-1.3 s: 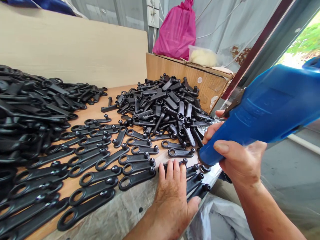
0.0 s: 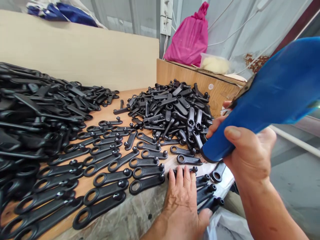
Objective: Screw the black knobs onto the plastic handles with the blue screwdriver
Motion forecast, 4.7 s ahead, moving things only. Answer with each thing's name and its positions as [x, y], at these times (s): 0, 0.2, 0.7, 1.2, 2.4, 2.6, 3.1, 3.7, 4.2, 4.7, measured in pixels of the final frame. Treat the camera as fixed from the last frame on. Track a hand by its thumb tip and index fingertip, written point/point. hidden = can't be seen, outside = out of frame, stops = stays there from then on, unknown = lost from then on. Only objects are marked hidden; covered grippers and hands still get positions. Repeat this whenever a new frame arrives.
blue electric screwdriver: [265, 99] [251, 107] [245, 111] [253, 110] hidden hidden hidden hidden hidden hidden
bunch of black plastic handles: [200, 190] [200, 190] [200, 190] [200, 190] [194, 202] [183, 217] outside hidden hidden hidden
black plastic handle: [218, 171] [218, 171] [218, 171] [218, 171] [218, 171] [218, 171] [218, 171] [218, 171] [256, 195] [235, 204]
left hand: [212, 210]/[193, 173] [212, 209]/[193, 172] [213, 209]/[194, 173] [212, 210]/[194, 173] [194, 224]/[185, 207] outside/[175, 224] unknown
right hand: [218, 127]/[224, 114] [209, 128]/[216, 124] [206, 131]/[212, 131] [202, 138]/[211, 139] unknown

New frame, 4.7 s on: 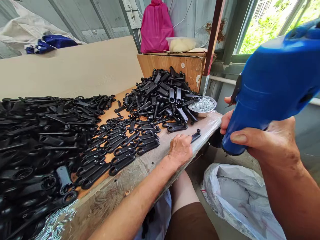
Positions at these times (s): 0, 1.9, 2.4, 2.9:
blue electric screwdriver: [270, 87] [196, 99] stops
black plastic handle: [193, 137] hidden outside outside
small bunch of black plastic handles: [175, 127] [174, 128] [183, 137] [163, 234]
right hand: [228, 134]/[232, 104] [177, 125]/[181, 121] [192, 132]/[197, 138] [176, 226]/[178, 208]

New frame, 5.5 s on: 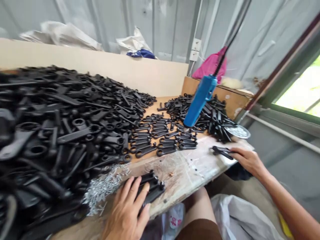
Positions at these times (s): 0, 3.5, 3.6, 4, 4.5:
small bunch of black plastic handles: [151, 193] [145, 191] stops
black plastic handle: hidden [197, 200] [188, 169] [147, 152] [146, 167]

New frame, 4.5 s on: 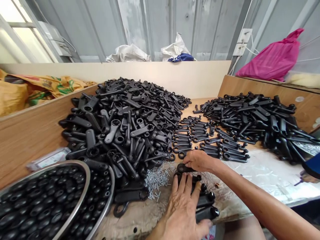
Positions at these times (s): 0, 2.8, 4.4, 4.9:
black plastic handle: [187, 168] [181, 165] hidden hidden
left hand: [210, 226]/[200, 183] [201, 189]/[200, 176] [204, 188]/[203, 175] unknown
right hand: [183, 167]/[184, 165] [188, 146]/[191, 150] [180, 166]/[180, 173] [175, 172]/[174, 176]

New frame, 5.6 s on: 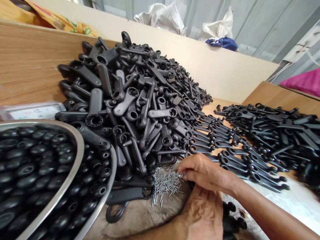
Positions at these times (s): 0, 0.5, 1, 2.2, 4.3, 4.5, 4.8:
left hand: [222, 218]/[218, 189] [211, 220]/[215, 190] [212, 222]/[214, 191] outside/[219, 189] [218, 201]/[216, 182] [215, 198]/[215, 182] [223, 221]/[218, 184]
right hand: [187, 176]/[182, 182] [226, 177]/[221, 182] [231, 182]/[224, 189] outside/[227, 213] unknown

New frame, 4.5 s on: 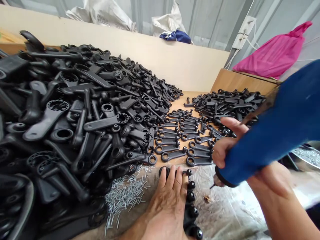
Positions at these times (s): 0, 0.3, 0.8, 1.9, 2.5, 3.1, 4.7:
blue electric screwdriver: hidden [257, 107] [259, 116] [256, 120] [266, 139] [261, 139] [266, 165]
left hand: [186, 193]/[187, 176] [192, 215]/[188, 178] [197, 221]/[188, 178] [181, 193]/[187, 177] outside/[188, 176] outside/[189, 175] outside/[188, 176]

